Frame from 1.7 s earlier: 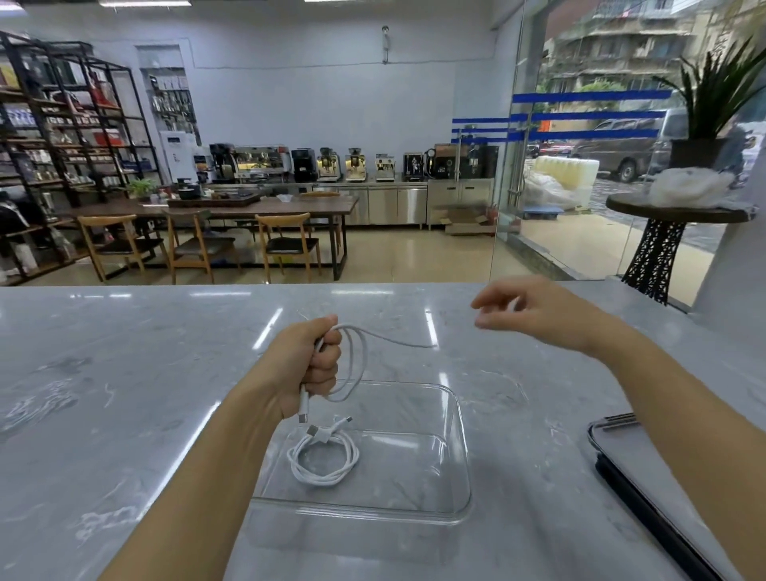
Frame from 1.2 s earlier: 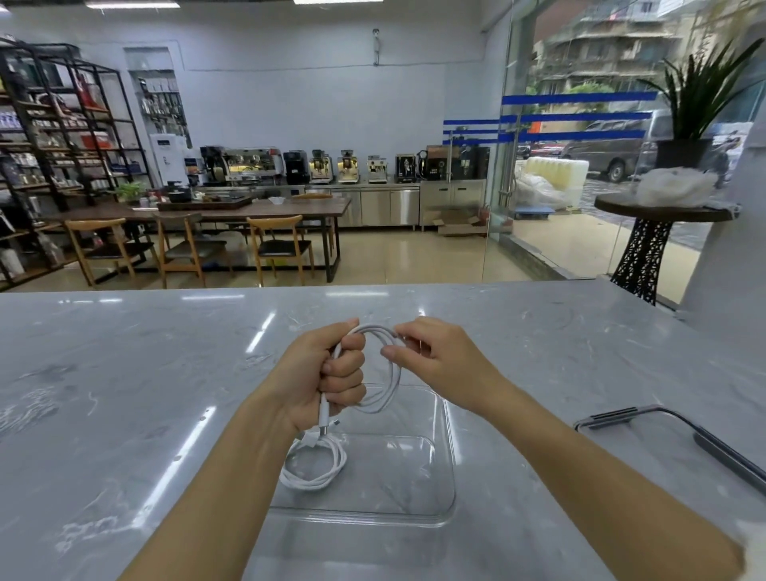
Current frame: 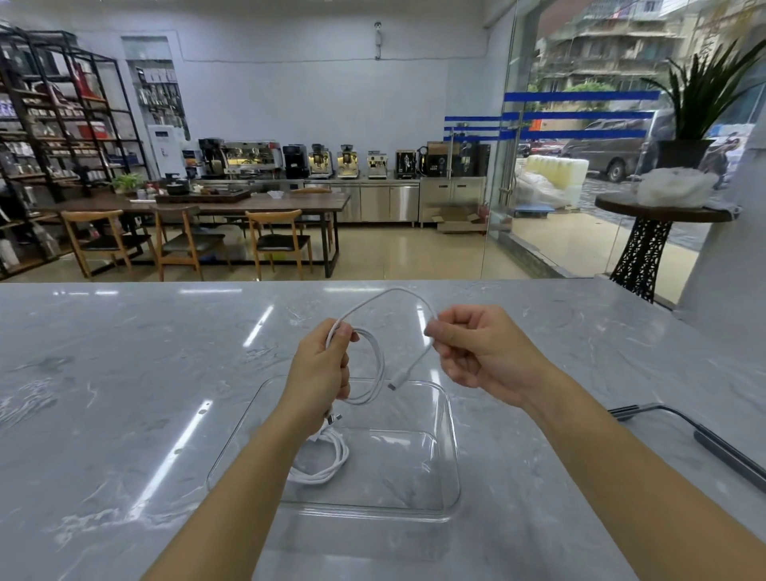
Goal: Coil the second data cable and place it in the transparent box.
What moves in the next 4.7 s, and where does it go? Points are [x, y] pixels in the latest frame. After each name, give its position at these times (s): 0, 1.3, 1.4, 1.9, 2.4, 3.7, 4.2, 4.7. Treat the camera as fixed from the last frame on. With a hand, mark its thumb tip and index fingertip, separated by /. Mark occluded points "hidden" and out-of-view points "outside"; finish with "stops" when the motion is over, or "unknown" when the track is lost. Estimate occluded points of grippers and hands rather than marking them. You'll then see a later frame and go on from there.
white data cable: [361, 358] [374, 381] [364, 377] [354, 380] [373, 385] [370, 390] [363, 379] [352, 384]
left hand: [345, 324]/[357, 343] [366, 342]/[374, 358] [353, 338]/[361, 354] [343, 332]/[346, 352] [372, 334]/[376, 360] [339, 373]/[331, 372] [337, 351]/[347, 362] [323, 357]/[328, 370]
right hand: [424, 326]/[431, 336] [396, 369]/[396, 379] [411, 375]/[416, 382] [431, 379]/[432, 398] [386, 350]/[386, 376] [387, 367]/[418, 388] [392, 382]/[392, 387] [380, 397]/[372, 375]

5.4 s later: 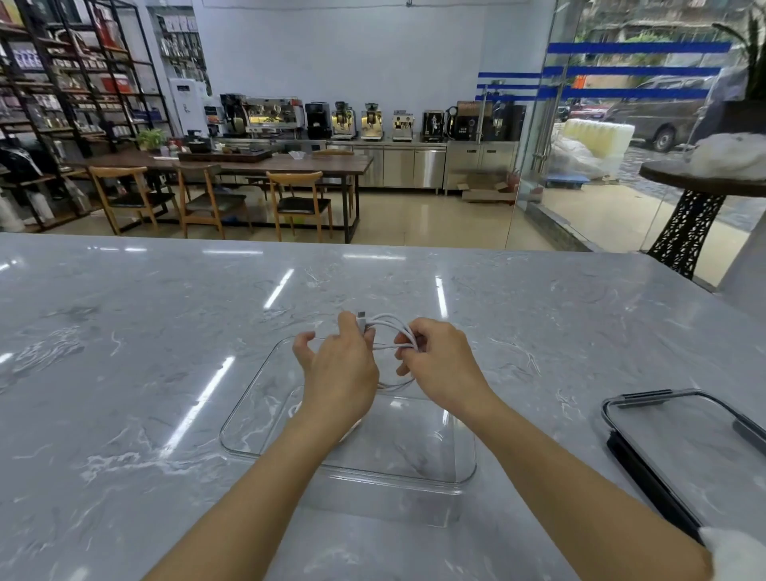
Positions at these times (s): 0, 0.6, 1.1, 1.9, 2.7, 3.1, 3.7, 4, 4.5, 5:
white data cable: [388, 351] [406, 353] [409, 363] [416, 389] [406, 361] [398, 362] [404, 401] [395, 402] [398, 417] [401, 419]
left hand: [363, 325]/[362, 332] [390, 318]/[403, 335] [399, 344]/[406, 352] [391, 361]/[382, 376] [400, 341]/[408, 335] [396, 324]/[381, 318] [398, 376]/[384, 365] [402, 388]/[396, 372] [381, 380]/[387, 383] [390, 390]/[386, 390]
right hand: [407, 346]/[398, 347] [422, 322]/[427, 326] [429, 317]/[434, 325] [414, 352]/[409, 370] [412, 331]/[410, 341] [404, 341]/[407, 344] [411, 372]/[410, 364] [416, 375]/[419, 370] [423, 384]/[412, 378] [421, 394]/[417, 387]

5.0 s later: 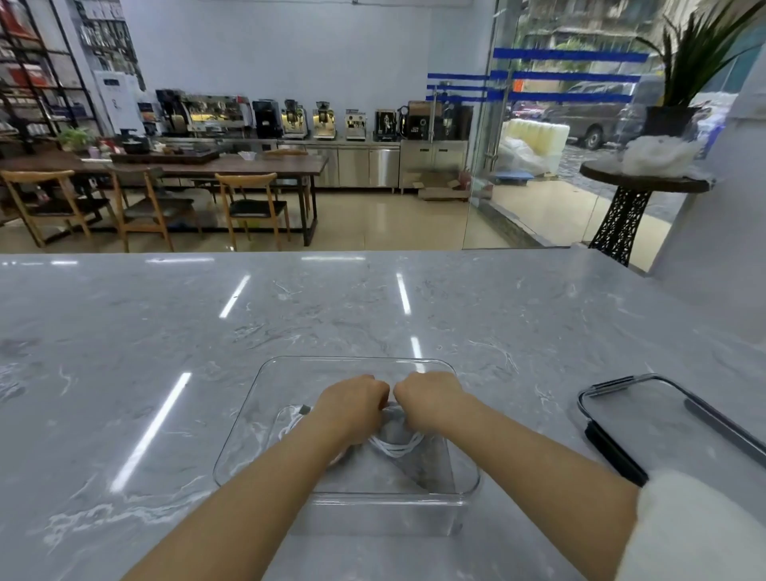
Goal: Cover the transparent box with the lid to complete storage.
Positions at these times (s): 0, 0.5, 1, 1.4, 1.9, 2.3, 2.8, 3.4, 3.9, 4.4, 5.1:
clear lid with black clips: [675, 434] [675, 434] [675, 434] [686, 480] [643, 377] [587, 403] [468, 443] [377, 372] [355, 401] [360, 407] [361, 410]
left hand: [381, 403]/[377, 402] [532, 366]/[503, 332] [669, 450]/[626, 402] [621, 447]/[568, 400] [575, 350]/[598, 316] [535, 355]/[538, 355] [391, 428]/[408, 383] [286, 398]/[242, 358] [231, 417]/[228, 382] [236, 423]/[246, 402] [236, 391]/[237, 408]
right hand: [413, 403]/[407, 397] [529, 364]/[538, 311] outside outside outside [718, 388]/[747, 387] [575, 358]/[567, 333] [492, 373]/[482, 383] [472, 396]/[477, 406] [471, 407]/[483, 433] [472, 392]/[476, 391]

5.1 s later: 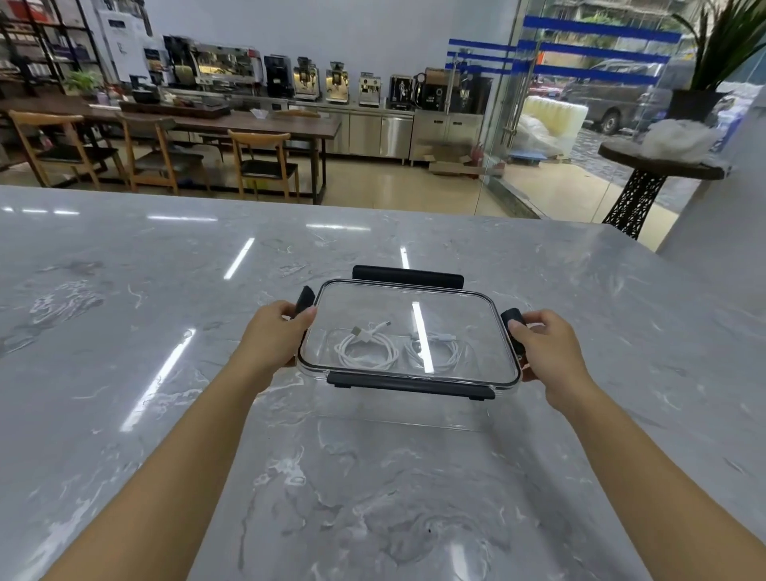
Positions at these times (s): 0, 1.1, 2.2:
left hand: [312, 303]/[310, 318] [424, 392]/[431, 333] [415, 392]/[432, 336]
right hand: [511, 318]/[513, 319] [430, 310]/[438, 271] [431, 271]/[441, 253]

